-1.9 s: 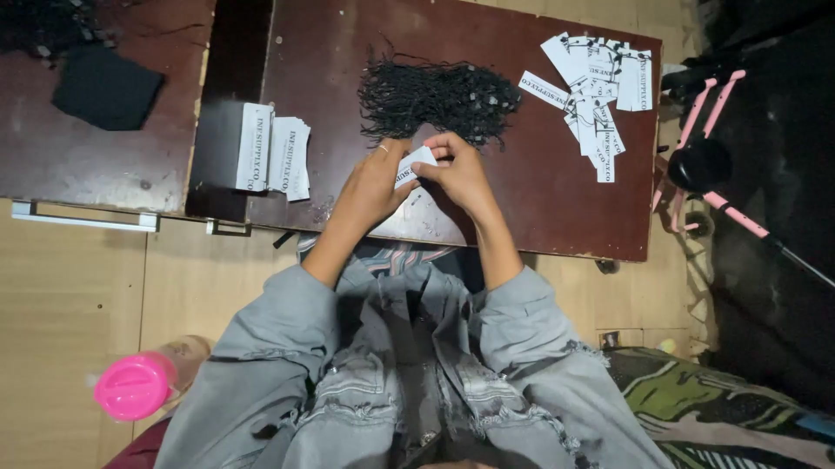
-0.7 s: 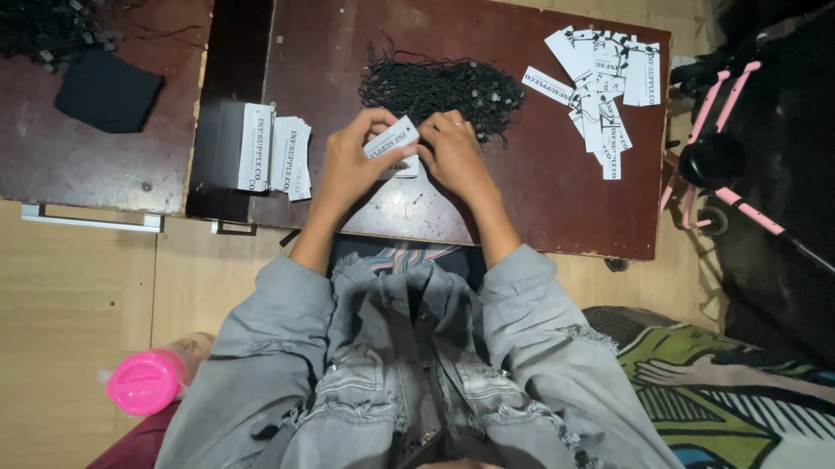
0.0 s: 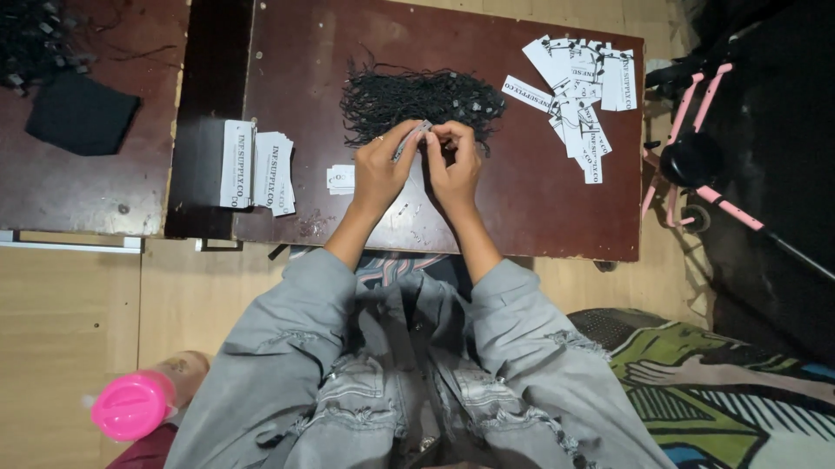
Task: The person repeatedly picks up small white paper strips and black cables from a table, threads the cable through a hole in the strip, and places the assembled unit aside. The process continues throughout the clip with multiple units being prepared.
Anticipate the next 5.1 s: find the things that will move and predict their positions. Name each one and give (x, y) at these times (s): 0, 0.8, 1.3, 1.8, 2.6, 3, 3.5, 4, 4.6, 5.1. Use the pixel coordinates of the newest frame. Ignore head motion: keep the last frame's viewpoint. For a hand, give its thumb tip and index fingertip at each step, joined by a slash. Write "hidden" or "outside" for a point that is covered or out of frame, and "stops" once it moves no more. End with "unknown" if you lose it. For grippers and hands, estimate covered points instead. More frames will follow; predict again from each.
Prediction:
white printed paper tag: (410, 139) (406, 144) (403, 147) (405, 140) (391, 135) (392, 139) (378, 130) (369, 131) (382, 140) (384, 144)
black string loop: hidden hidden hidden (432, 138) (421, 133) (412, 135) (408, 141) (418, 136) (417, 143) (414, 142)
left hand: (420, 135)/(421, 125) (415, 141)/(424, 132) (414, 143)/(415, 118) (410, 137)/(417, 126) (393, 127)/(396, 116) (398, 130)/(402, 121) (392, 127)/(385, 99) (386, 120)/(381, 107) (408, 133)/(410, 124) (410, 138)/(413, 129)
right hand: (429, 134)/(438, 129) (426, 136)/(445, 132) (425, 134)/(419, 127) (473, 125)/(463, 124) (442, 128)/(446, 115) (413, 138)/(417, 133) (417, 138)/(424, 132) (466, 129)/(474, 109) (440, 122)/(438, 118) (429, 129)/(424, 125)

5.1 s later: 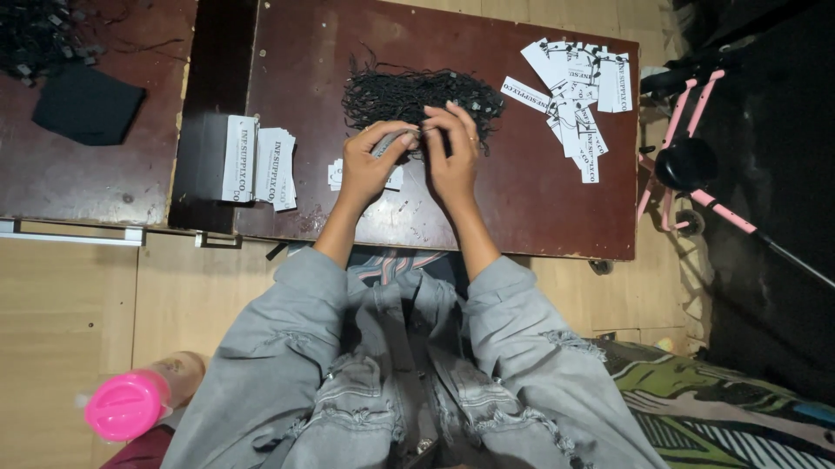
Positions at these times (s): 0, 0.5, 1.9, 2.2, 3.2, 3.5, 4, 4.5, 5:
white printed paper tag: (386, 142) (387, 136) (396, 140) (395, 138) hidden hidden (394, 139) (405, 141) (402, 140)
black string loop: (416, 141) (426, 138) (416, 140) (414, 138) (429, 149) (433, 153) (411, 138) (422, 137) (420, 138)
left hand: (412, 136)/(416, 127) (407, 130)/(407, 121) (412, 137)/(412, 132) (408, 135)/(407, 130) (425, 148)/(432, 145) (424, 149)/(428, 146) (407, 133)/(405, 120) (411, 137)/(413, 126) (425, 148)/(429, 135)
right hand: (430, 128)/(426, 124) (475, 129)/(471, 116) (420, 149)/(418, 126) (421, 145)/(416, 139) (434, 144)/(433, 148) (450, 136)/(446, 141) (415, 145)/(416, 147) (420, 144)/(423, 148) (436, 137)/(437, 140)

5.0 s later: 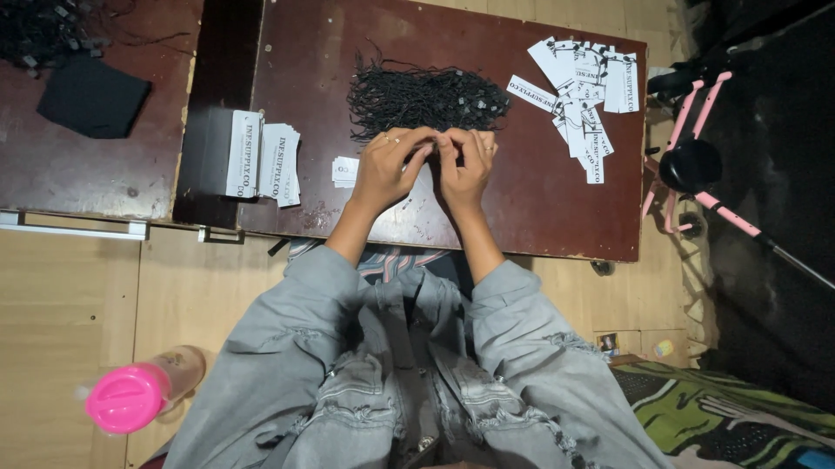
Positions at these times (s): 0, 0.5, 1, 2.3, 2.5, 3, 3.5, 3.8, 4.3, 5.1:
white printed paper tag: (408, 139) (405, 138) (395, 134) (411, 146) (412, 146) (413, 147) (406, 145) (404, 142) (409, 145) (409, 158)
left hand: (431, 147)/(435, 133) (414, 134)/(414, 119) (403, 125)/(406, 118) (426, 147)/(423, 128) (429, 151)/(423, 129) (427, 145)/(422, 131) (421, 137)/(417, 125) (418, 136)/(415, 125) (416, 141)/(417, 121) (406, 135)/(403, 124)
right hand: (442, 135)/(443, 139) (438, 133)/(433, 129) (416, 143)/(417, 140) (432, 138)/(435, 137) (434, 139)/(436, 139) (439, 136)/(442, 136) (432, 140)/(433, 136) (425, 145)/(430, 137) (428, 137)/(431, 132) (420, 145)/(436, 132)

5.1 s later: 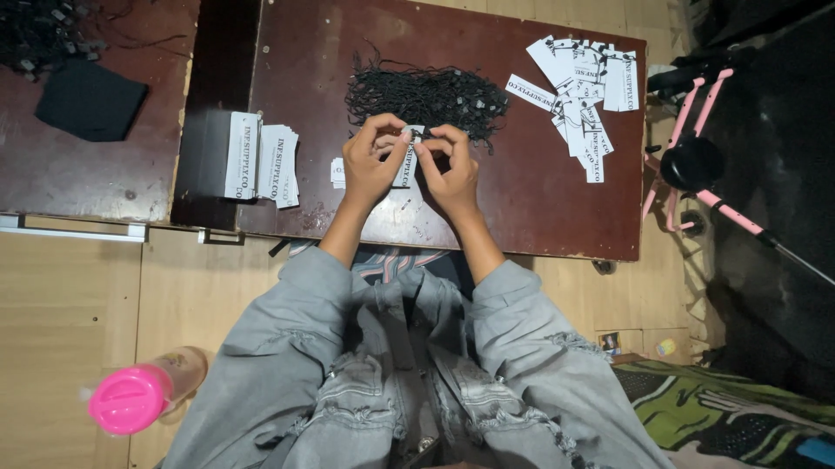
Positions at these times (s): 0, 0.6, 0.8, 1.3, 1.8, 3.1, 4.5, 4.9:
white printed paper tag: (407, 158) (410, 146) (409, 146) (408, 146) (464, 117) (534, 128) stops
black string loop: (412, 138) (411, 129) (410, 127) (410, 125) (481, 99) (543, 105) stops
small stack of white paper tags: (364, 173) (364, 173) (364, 173) (364, 173) (364, 173) (388, 169) (366, 167) (366, 164)
left hand: (405, 134)/(401, 123) (401, 129)/(391, 113) (394, 124)/(385, 109) (395, 126)/(384, 113) (394, 125)/(394, 115) (363, 140)/(367, 113) (370, 172)/(350, 144) (375, 168)/(344, 139)
right hand: (419, 145)/(435, 131) (420, 142)/(421, 141) (420, 143)/(422, 143) (420, 144)/(422, 140) (475, 128)/(471, 121) (386, 180)/(382, 160) (442, 164)/(438, 151) (447, 160)/(442, 147)

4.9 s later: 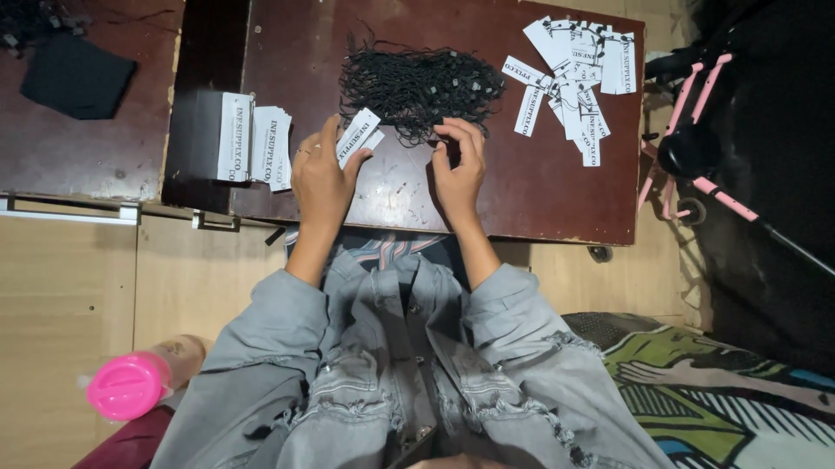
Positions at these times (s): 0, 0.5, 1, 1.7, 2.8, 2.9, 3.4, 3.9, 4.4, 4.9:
small stack of white paper tags: (357, 139) (357, 145) (350, 157) stops
left hand: (369, 151)/(337, 121) (367, 157)/(345, 133) (396, 134)/(394, 127) (417, 128)/(411, 120) (444, 151)/(443, 132) (445, 152)/(449, 133) (431, 150)/(450, 137) (436, 151)/(452, 131) (427, 136)/(428, 135) (409, 139)/(413, 137)
right hand: (442, 143)/(437, 129) (460, 139)/(461, 124) (418, 130)/(418, 125) (473, 121)/(467, 113) (473, 139)/(476, 142) (472, 141)/(475, 144) (446, 154)/(471, 145) (445, 151)/(448, 155) (500, 140)/(500, 140) (513, 148)/(517, 150)

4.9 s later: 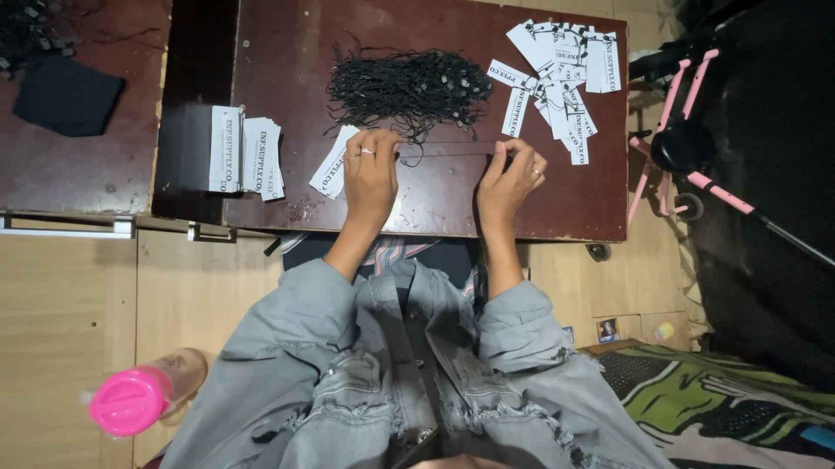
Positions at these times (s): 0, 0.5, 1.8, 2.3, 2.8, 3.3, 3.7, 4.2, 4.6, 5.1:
black string loop: (444, 149) (404, 158) (424, 141) (424, 136) (429, 139) (434, 141) (427, 144) (415, 151) (420, 143) (410, 150)
white printed paper tag: hidden hidden (410, 138) (411, 144) (409, 144) (407, 143) (391, 139) (400, 143) (406, 145) (391, 142)
left hand: (396, 142)/(400, 140) (404, 162)/(400, 151) (413, 135)/(417, 123) (416, 141)/(420, 132) (417, 141)/(422, 135) (411, 139)/(414, 131) (393, 131)/(393, 123) (405, 134)/(407, 123) (412, 140)/(416, 129) (401, 137)/(397, 129)
right hand: (500, 148)/(504, 150) (410, 167)/(405, 158) (430, 135)/(433, 134) (426, 137)/(431, 138) (424, 141)/(423, 128) (457, 129)/(456, 126) (512, 133)/(511, 134) (434, 142)/(432, 125) (419, 149)/(421, 122) (422, 145)/(417, 143)

